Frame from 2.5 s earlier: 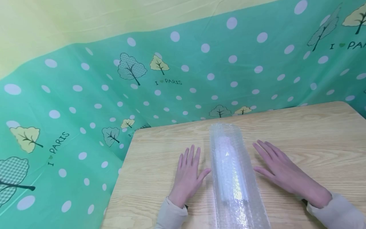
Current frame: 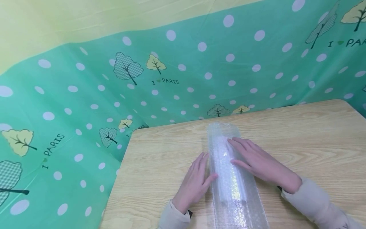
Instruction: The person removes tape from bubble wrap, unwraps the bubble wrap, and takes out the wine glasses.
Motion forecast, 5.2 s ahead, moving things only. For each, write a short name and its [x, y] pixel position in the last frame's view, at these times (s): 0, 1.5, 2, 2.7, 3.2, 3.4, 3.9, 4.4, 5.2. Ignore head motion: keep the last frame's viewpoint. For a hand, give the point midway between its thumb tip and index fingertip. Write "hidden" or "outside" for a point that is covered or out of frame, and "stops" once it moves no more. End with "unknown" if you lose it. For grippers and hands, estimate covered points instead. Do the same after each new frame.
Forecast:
right hand: [230, 151] [228, 156] stops

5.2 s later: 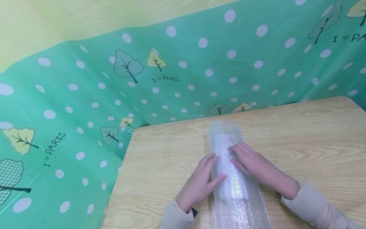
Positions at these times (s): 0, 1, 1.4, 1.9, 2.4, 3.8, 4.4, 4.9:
right hand: [230, 156] [227, 158] [229, 156] [231, 155] [233, 155] [237, 155] [239, 154] [242, 154]

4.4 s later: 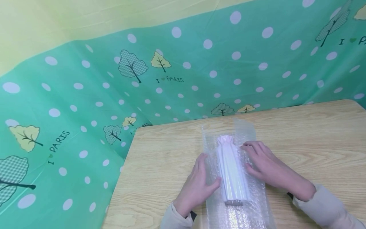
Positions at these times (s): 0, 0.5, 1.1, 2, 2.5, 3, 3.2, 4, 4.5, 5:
right hand: [243, 156] [245, 156] [245, 156] [250, 158] [249, 157] [252, 160] [254, 160] [258, 159] [260, 159] [263, 158]

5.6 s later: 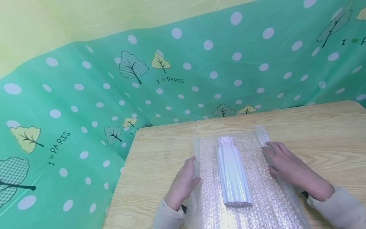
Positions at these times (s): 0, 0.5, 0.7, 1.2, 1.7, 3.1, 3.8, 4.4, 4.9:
left hand: [195, 168] [194, 169] [193, 169] [192, 169] [191, 170] [186, 167] [188, 164] [190, 164] [191, 164]
right hand: [265, 159] [268, 159] [269, 159] [270, 159] [271, 158] [273, 152] [269, 153] stops

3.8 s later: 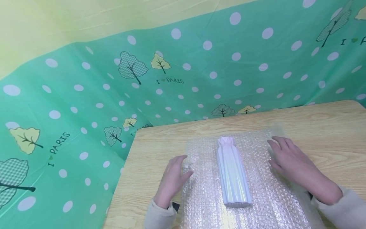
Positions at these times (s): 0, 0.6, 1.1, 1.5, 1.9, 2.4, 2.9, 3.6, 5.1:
left hand: [188, 165] [190, 165] [191, 165] [192, 165] [194, 163] [199, 163] [202, 162] [209, 161] [220, 165]
right hand: [269, 153] [267, 153] [268, 153] [276, 150] [272, 151] [260, 154] [251, 152] [244, 152] [236, 156]

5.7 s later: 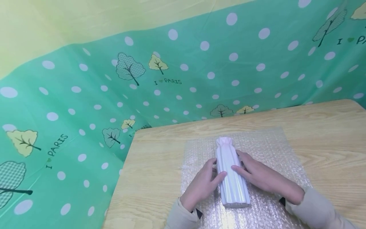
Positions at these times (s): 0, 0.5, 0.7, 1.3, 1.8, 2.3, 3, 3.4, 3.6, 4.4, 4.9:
white ribbed vase: [231, 172] [231, 172] [231, 173] [231, 172] [231, 172] [232, 172] [233, 169] [232, 167] [232, 165] [231, 165] [230, 163]

